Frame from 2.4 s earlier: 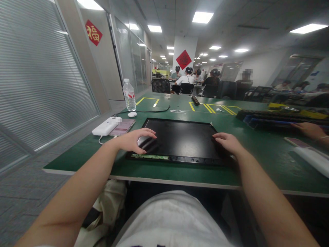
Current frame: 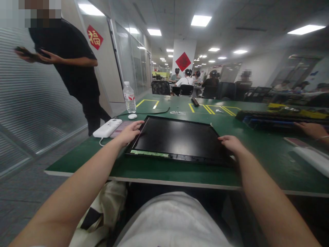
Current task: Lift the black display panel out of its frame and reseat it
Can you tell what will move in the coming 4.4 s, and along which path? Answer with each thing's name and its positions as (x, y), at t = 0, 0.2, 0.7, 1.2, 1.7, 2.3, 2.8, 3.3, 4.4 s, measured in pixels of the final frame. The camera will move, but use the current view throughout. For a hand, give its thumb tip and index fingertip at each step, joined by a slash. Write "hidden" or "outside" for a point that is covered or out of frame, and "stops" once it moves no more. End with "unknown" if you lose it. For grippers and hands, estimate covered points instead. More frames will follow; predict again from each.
black display panel: (178, 136) (178, 135) (178, 135) (179, 135) (179, 134) (179, 133) (178, 131) (179, 125) (215, 120)
left hand: (142, 134)/(146, 123) (142, 133)/(145, 123) (146, 133)/(147, 125) (146, 134)/(147, 126) (147, 133)/(148, 124) (147, 133)/(148, 124) (146, 130)/(148, 119) (140, 124)/(143, 113) (142, 138)/(145, 131)
right hand: (221, 144)/(217, 140) (222, 144)/(217, 140) (222, 144)/(217, 140) (222, 144)/(217, 140) (222, 145)/(217, 140) (222, 145)/(217, 140) (220, 137)/(219, 135) (222, 129)/(220, 129) (244, 129)/(247, 129)

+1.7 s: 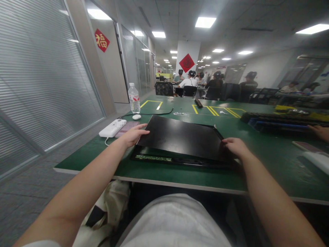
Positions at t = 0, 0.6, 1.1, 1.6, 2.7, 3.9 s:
black display panel: (182, 135) (182, 134) (182, 132) (183, 126) (220, 122) (239, 131)
left hand: (151, 134)/(151, 125) (151, 133)/(152, 125) (150, 131)/(152, 120) (145, 125)/(148, 114) (146, 138)/(149, 132) (142, 139)/(149, 134)
right hand: (227, 147)/(221, 142) (226, 147)/(221, 142) (224, 139)/(223, 137) (226, 131)/(224, 131) (250, 131)/(253, 132) (254, 129)/(253, 130)

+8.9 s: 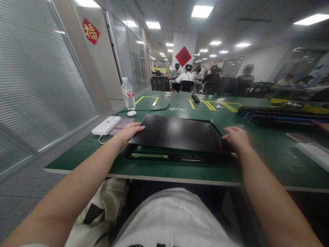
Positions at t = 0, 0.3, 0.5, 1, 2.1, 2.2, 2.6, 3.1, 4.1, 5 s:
left hand: (148, 129)/(148, 126) (148, 128)/(148, 124) (146, 129)/(147, 124) (146, 131)/(147, 126) (146, 132)/(145, 127) (146, 132)/(145, 127) (146, 133)/(146, 127) (147, 130)/(147, 125) (148, 134)/(146, 132) (148, 136)/(145, 134)

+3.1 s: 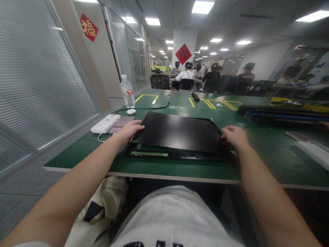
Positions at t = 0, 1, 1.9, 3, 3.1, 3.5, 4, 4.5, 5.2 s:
left hand: (147, 128)/(147, 123) (148, 133)/(145, 131) (148, 134)/(144, 132) (146, 147)/(152, 133) (145, 149)/(153, 133) (144, 151)/(154, 134) (147, 148)/(154, 135) (141, 133)/(144, 131) (138, 134)/(144, 130)
right hand: (223, 131)/(222, 131) (223, 131)/(222, 132) (222, 131)/(221, 132) (216, 131)/(214, 130) (215, 132)/(212, 131) (215, 133)/(212, 133) (215, 133)/(212, 133) (222, 135)/(219, 134) (223, 140)/(217, 134)

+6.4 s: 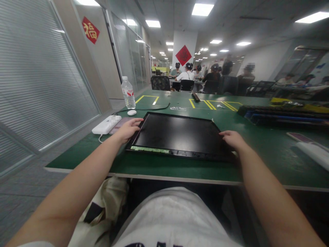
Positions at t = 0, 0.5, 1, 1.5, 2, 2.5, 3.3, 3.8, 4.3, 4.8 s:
black display panel: (178, 132) (178, 133) (179, 133) (179, 131) (179, 130) (179, 127) (184, 121) (205, 115) (221, 119) (237, 124)
left hand: (141, 131)/(145, 120) (146, 128)/(145, 122) (148, 130)/(148, 124) (147, 128)/(147, 122) (148, 127)/(148, 121) (147, 125)/(149, 116) (141, 119)/(144, 113) (147, 127)/(146, 121) (147, 134)/(149, 130) (148, 136)/(150, 133)
right hand: (223, 140)/(218, 135) (223, 140)/(218, 135) (223, 140)/(218, 136) (223, 140)/(218, 136) (223, 140)/(218, 136) (220, 134)/(220, 129) (228, 123)/(222, 123) (239, 123)/(241, 123) unknown

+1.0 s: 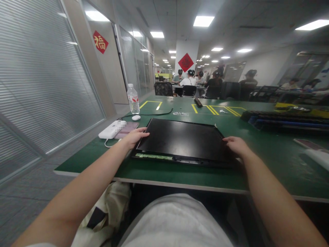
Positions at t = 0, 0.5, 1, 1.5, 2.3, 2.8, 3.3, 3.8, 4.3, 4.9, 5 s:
black display panel: (182, 138) (182, 137) (183, 135) (182, 133) (187, 127) (208, 121) (224, 125) (241, 130) stops
left hand: (152, 135)/(152, 129) (151, 133)/(151, 127) (152, 132)/(152, 126) (152, 130)/(153, 121) (146, 124)/(149, 118) (151, 132)/(150, 126) (151, 139)/(152, 135) (152, 141)/(153, 137) (152, 141)/(153, 138) (145, 141)/(152, 138) (144, 141)/(152, 138)
right hand: (227, 146)/(222, 141) (227, 146)/(222, 141) (227, 146)/(222, 141) (224, 139)/(224, 135) (232, 129)/(226, 128) (243, 129)/(245, 128) unknown

